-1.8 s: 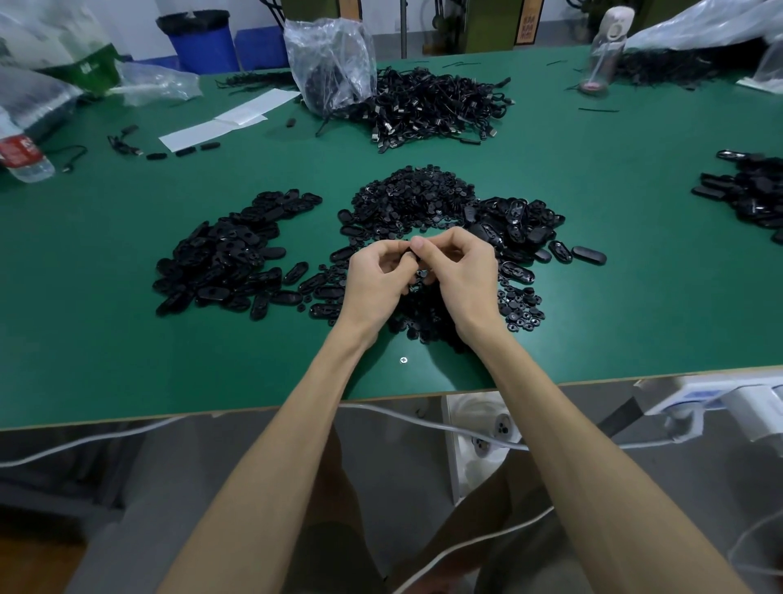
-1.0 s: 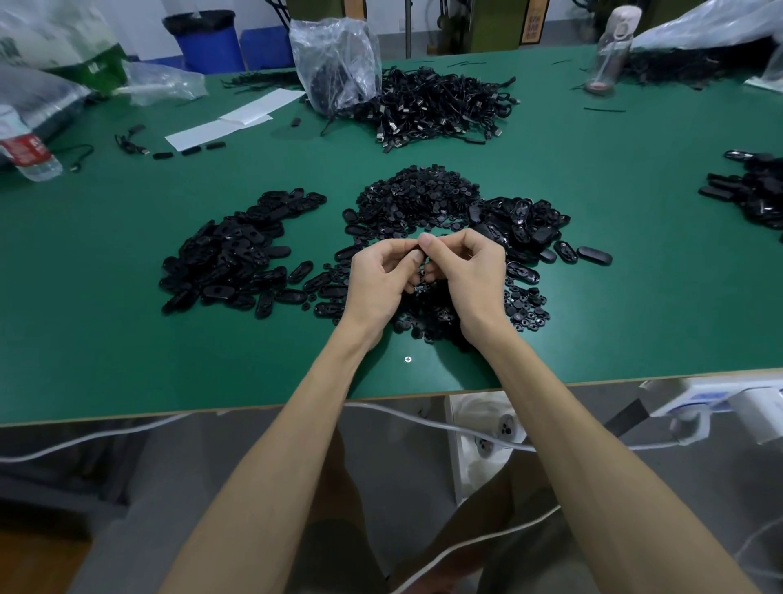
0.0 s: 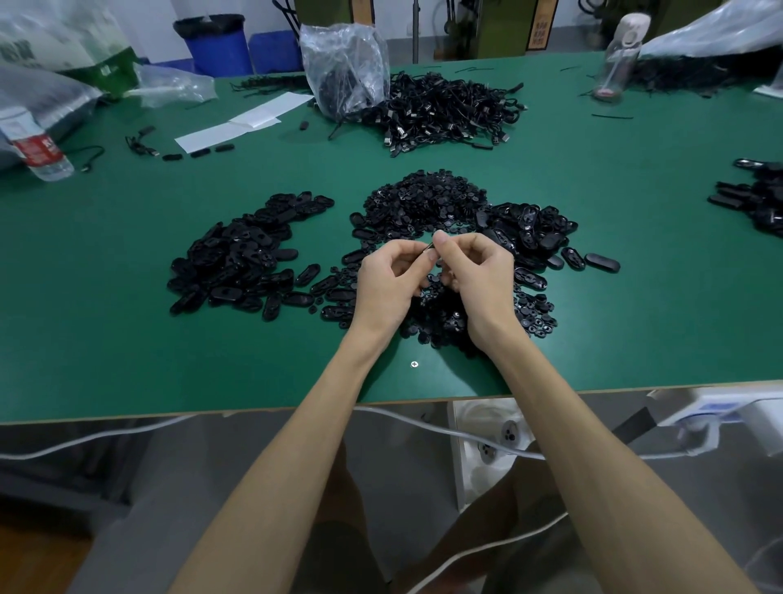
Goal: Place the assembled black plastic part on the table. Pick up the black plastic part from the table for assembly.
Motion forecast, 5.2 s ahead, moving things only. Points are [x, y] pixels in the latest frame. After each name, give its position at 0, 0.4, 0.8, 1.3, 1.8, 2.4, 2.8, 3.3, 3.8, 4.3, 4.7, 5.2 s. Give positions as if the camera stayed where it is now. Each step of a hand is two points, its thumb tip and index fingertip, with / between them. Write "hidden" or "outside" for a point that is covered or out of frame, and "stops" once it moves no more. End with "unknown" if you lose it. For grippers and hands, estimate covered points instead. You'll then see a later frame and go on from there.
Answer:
black oval plastic part: [324, 285] [324, 285] [342, 273] [366, 257] [389, 241] [400, 247] [397, 246] [403, 250] [417, 250] [413, 243] [415, 247] [406, 249]
left hand: [431, 252]/[431, 253] [390, 237]/[402, 232] [330, 271]/[324, 268] [336, 247]/[330, 252] [401, 248]/[404, 243] [395, 245]/[404, 264] [394, 244]/[404, 260] [392, 243]/[408, 254] [409, 249]/[411, 249] [405, 254]/[406, 237] [407, 257]/[409, 250] [398, 249]/[400, 222]
right hand: [439, 235]/[439, 252] [490, 237]/[490, 235] [516, 236]/[527, 226] [421, 273]/[430, 256] [424, 265]/[427, 269] [435, 250]/[431, 243] [438, 249]/[435, 245] [441, 245]/[437, 247] [443, 238]/[441, 245] [443, 244]/[439, 242] [438, 242]/[437, 246] [429, 257]/[431, 244]

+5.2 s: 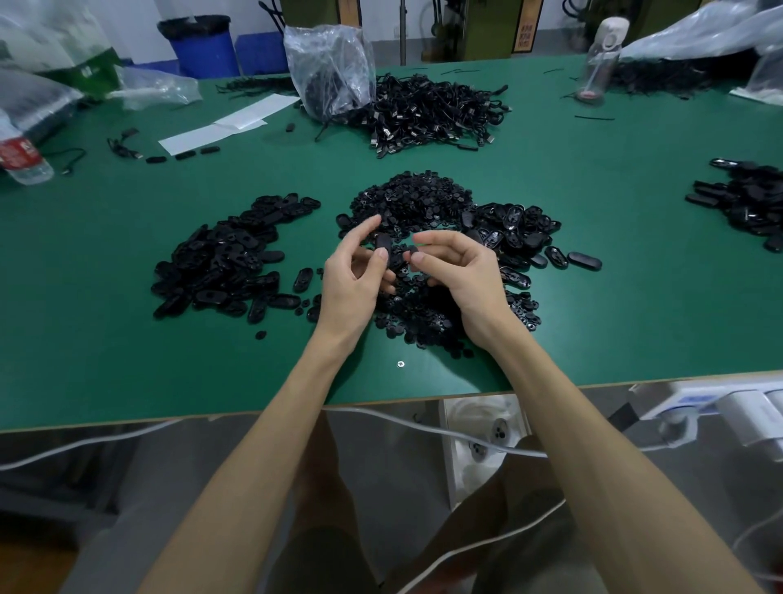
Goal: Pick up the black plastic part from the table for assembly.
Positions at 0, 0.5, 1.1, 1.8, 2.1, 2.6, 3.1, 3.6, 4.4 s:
black oval plastic part: [390, 250] [395, 254] [399, 254] [404, 254] [395, 256] [392, 254] [395, 256] [388, 266] [405, 258]
left hand: [383, 250]/[385, 223] [379, 250]/[378, 247] [387, 253]/[389, 250] [394, 258]/[395, 255] [399, 265]/[387, 256] [390, 261]/[381, 253] [399, 262]/[390, 253] [397, 272]/[400, 264] [397, 267]/[396, 258]
right hand: [414, 257]/[415, 244] [412, 259]/[413, 252] [407, 264]/[408, 261] [409, 260]/[416, 257] [408, 261]/[416, 260] [410, 257]/[410, 253] [412, 258]/[414, 258] [404, 267]/[408, 268] [409, 267]/[409, 257]

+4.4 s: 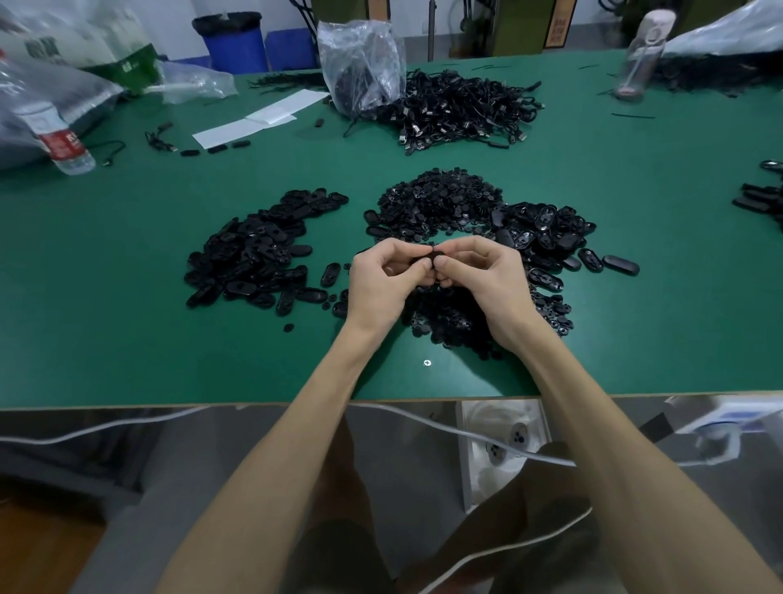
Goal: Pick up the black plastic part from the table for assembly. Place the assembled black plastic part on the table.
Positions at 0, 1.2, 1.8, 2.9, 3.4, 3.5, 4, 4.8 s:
black oval plastic part: hidden hidden [421, 240] hidden [454, 256] stops
left hand: [426, 265]/[425, 256] [310, 231]/[294, 220] [416, 213]/[432, 246] [436, 244]/[441, 239] [460, 278]/[453, 241] [459, 275]/[451, 239] [449, 252]/[432, 248] [451, 255]/[439, 258]
right hand: [438, 265]/[438, 256] [540, 230]/[548, 226] [447, 282]/[451, 279] [477, 255]/[480, 242] [475, 256]/[479, 243] [473, 258]/[477, 245] [475, 256]/[471, 248] [466, 261]/[466, 256]

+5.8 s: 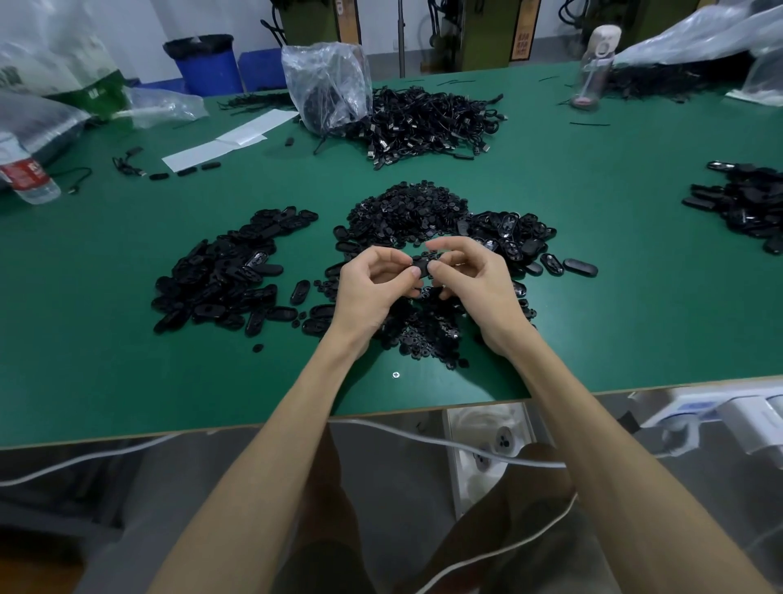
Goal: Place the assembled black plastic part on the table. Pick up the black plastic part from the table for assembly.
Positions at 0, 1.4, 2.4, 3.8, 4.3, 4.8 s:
left hand: [414, 273]/[406, 266] [418, 276]/[415, 265] [256, 278]/[248, 275] [398, 279]/[402, 259] [403, 272]/[398, 267] [399, 275]/[401, 246]
right hand: [433, 266]/[427, 251] [428, 271]/[432, 271] [516, 237]/[510, 231] [419, 271]/[419, 273] stops

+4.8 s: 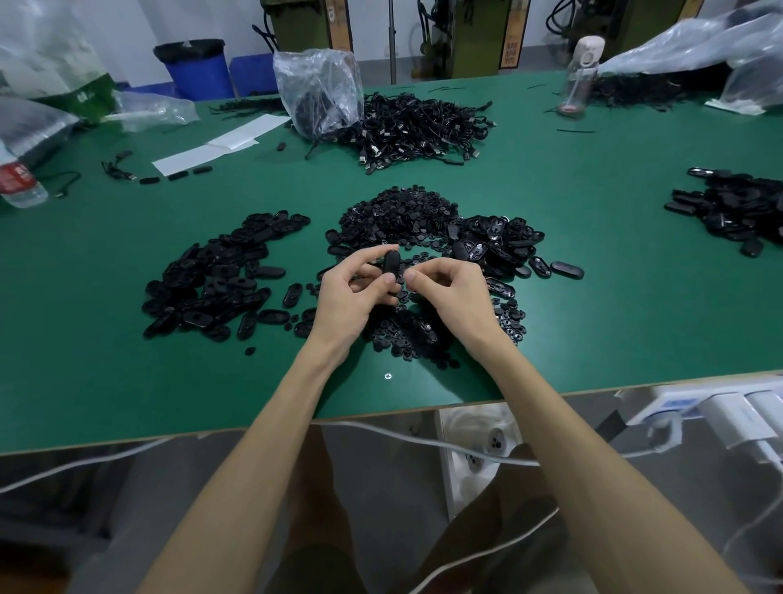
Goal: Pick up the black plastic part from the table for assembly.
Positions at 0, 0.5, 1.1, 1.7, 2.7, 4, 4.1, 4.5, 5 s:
black oval plastic part: [391, 262] [396, 266] [399, 271] [401, 272] [393, 273] [401, 276] stops
left hand: [391, 278]/[392, 250] [386, 266]/[388, 261] [393, 269]/[396, 266] [393, 272]/[397, 266] [397, 279]/[404, 280] [404, 282]/[411, 283] [403, 283]/[411, 285] [398, 286]/[405, 288] [398, 283]/[404, 282]

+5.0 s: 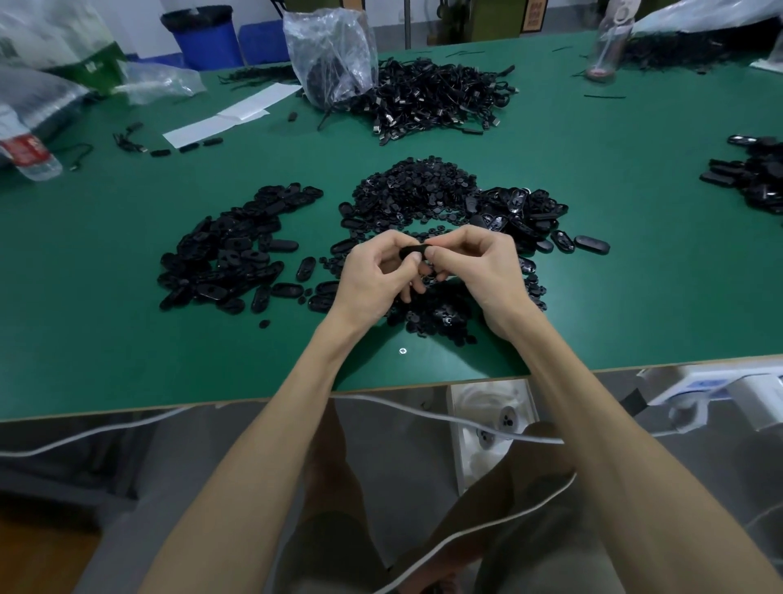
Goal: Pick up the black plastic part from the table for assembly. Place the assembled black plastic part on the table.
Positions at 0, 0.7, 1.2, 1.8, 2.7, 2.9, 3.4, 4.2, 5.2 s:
left hand: [414, 256]/[420, 256] [413, 257]/[419, 253] [419, 249]/[422, 250] [253, 255]/[254, 254] [335, 244]/[330, 221] [395, 271]/[392, 250] [398, 268]/[394, 261] [430, 263]/[424, 229] [423, 259]/[428, 225]
right hand: [429, 256]/[429, 251] [426, 255]/[426, 250] [429, 254]/[432, 247] [509, 209]/[510, 212] [428, 266]/[433, 264] [427, 263]/[432, 261] [417, 272]/[423, 269] [448, 241]/[446, 238] [445, 247]/[443, 242]

